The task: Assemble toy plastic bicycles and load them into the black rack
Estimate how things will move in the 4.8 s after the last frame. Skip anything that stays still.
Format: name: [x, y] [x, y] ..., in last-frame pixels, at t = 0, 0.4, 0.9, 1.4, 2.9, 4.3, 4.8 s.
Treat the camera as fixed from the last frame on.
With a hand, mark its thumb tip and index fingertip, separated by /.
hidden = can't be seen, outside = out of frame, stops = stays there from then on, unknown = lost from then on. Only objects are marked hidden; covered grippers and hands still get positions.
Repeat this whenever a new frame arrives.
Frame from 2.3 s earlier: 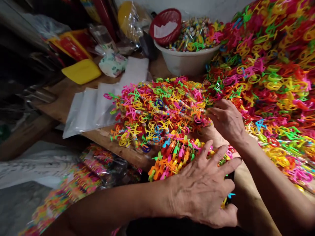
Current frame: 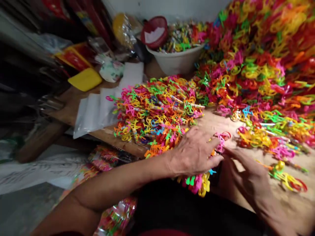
green toy bicycle with yellow wheels: hidden hidden [222, 128] [238, 192] [209, 184] hidden [210, 189]
left hand: [222, 156]/[218, 143] [222, 157]/[215, 147] [221, 154]/[216, 145] [226, 160]/[229, 142] [212, 184]/[224, 163] [224, 173]/[224, 147] [225, 171]/[225, 145]
right hand: [226, 153]/[221, 146] [199, 105]/[199, 108] [229, 129]/[225, 132] [225, 189]/[223, 189] [209, 183]/[206, 173] [186, 94]/[187, 97] [215, 105]/[213, 109]

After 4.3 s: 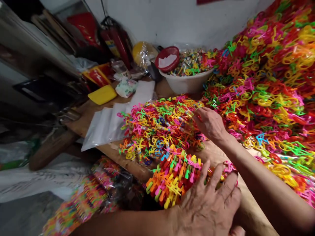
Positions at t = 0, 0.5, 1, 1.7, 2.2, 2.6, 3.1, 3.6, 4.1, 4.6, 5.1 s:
yellow toy bicycle: hidden [218, 131] [271, 179] [257, 211] [235, 197] [229, 195] hidden hidden hidden hidden hidden
green toy bicycle with red wheel: hidden hidden hidden hidden hidden hidden hidden [230, 145] [249, 167] outside outside
left hand: [240, 224]/[238, 186] [241, 223]/[239, 184] [236, 219]/[241, 186] [232, 189]/[234, 175] [230, 189]/[236, 174] [230, 188]/[236, 173] [238, 193]/[240, 184] [236, 192]/[234, 189] [235, 189]/[235, 185] stops
right hand: [194, 117]/[195, 118] [226, 134]/[223, 136] [271, 166]/[260, 166] [244, 207]/[242, 209] [237, 202]/[239, 213] [233, 195]/[225, 198] [230, 197]/[221, 189] [235, 141]/[232, 142] [258, 174]/[254, 173] outside/[233, 235] outside

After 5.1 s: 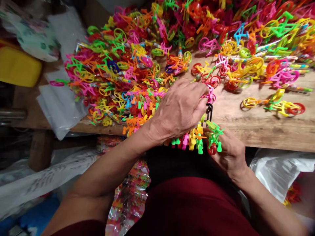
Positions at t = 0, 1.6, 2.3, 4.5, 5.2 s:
green toy bicycle with red wheel: [214, 138] hidden [206, 142] stops
orange toy bicycle with red wheel: hidden [194, 64] [233, 109] hidden hidden
left hand: [204, 99]/[208, 98] [215, 137]/[208, 128] [217, 113]/[220, 101] [212, 101]/[211, 105] [221, 101]/[222, 87]
right hand: [210, 140]/[205, 141] [190, 38]/[186, 49] [233, 114]/[233, 114] unknown

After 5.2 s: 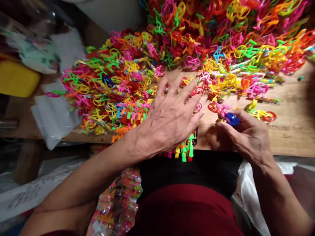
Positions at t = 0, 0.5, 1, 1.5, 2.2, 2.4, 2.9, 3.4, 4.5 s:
pink toy bicycle with blue wheel: hidden [214, 128] [212, 130] [209, 146] [199, 147] stops
yellow toy bicycle with red wheels: [191, 85] [191, 85] [191, 85] [191, 85] [191, 85] [191, 85] [191, 85] [191, 85] [220, 110]
left hand: [200, 112]/[202, 99] [196, 111]/[197, 108] [200, 111]/[203, 100] [196, 118]/[201, 104] [190, 125]/[205, 114] [184, 126]/[200, 111] [207, 151]/[207, 121] [204, 143]/[203, 131] [205, 142]/[210, 115]

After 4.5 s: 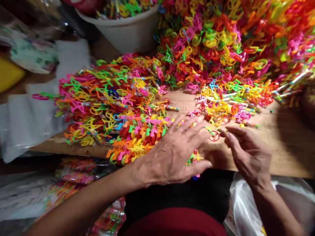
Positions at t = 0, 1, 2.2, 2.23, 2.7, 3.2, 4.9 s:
black rack of toy bicycles: [155, 146] [155, 146] [155, 146] [155, 146] [155, 146] [163, 150] [149, 147]
yellow toy bicycle with red wheels: [217, 130] [210, 131] [197, 135] [197, 135] [195, 134] [198, 137] hidden
left hand: [208, 160]/[210, 135] [196, 129]/[195, 125] [197, 130]/[198, 122] [197, 130]/[198, 121] [203, 135]/[201, 123] [101, 189]/[122, 192] [3, 146]/[17, 142]
right hand: [223, 133]/[222, 127] [211, 141]/[210, 137] [199, 138]/[192, 134] [199, 137]/[192, 133] [199, 137]/[193, 139] [200, 144]/[196, 144] [90, 22]/[95, 26]

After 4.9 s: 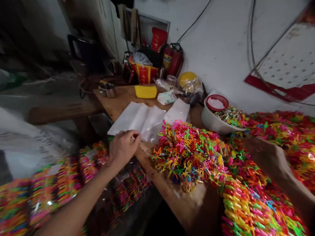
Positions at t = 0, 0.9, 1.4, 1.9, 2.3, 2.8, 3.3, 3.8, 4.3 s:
clear plastic bag: [150, 125] [149, 117] [154, 107] [227, 126] [254, 165] [263, 168] [254, 153] [256, 159] [276, 147]
small white paper label: hidden [212, 103] [229, 106] [287, 228] outside outside stops
left hand: [140, 136]/[140, 136] [145, 119]/[146, 121] [153, 99]/[150, 101] [221, 126]/[219, 129] [236, 166]/[237, 166] [257, 206]/[254, 194] [235, 150]/[236, 144] [259, 159]/[261, 161] [285, 166]/[303, 170]
right hand: [239, 138]/[237, 138] [214, 101]/[215, 103] [226, 104]/[228, 100] [282, 227]/[269, 213] [263, 224]/[261, 208] [259, 184]/[252, 175] [232, 175]/[236, 151] [261, 166]/[259, 150] [296, 180]/outside

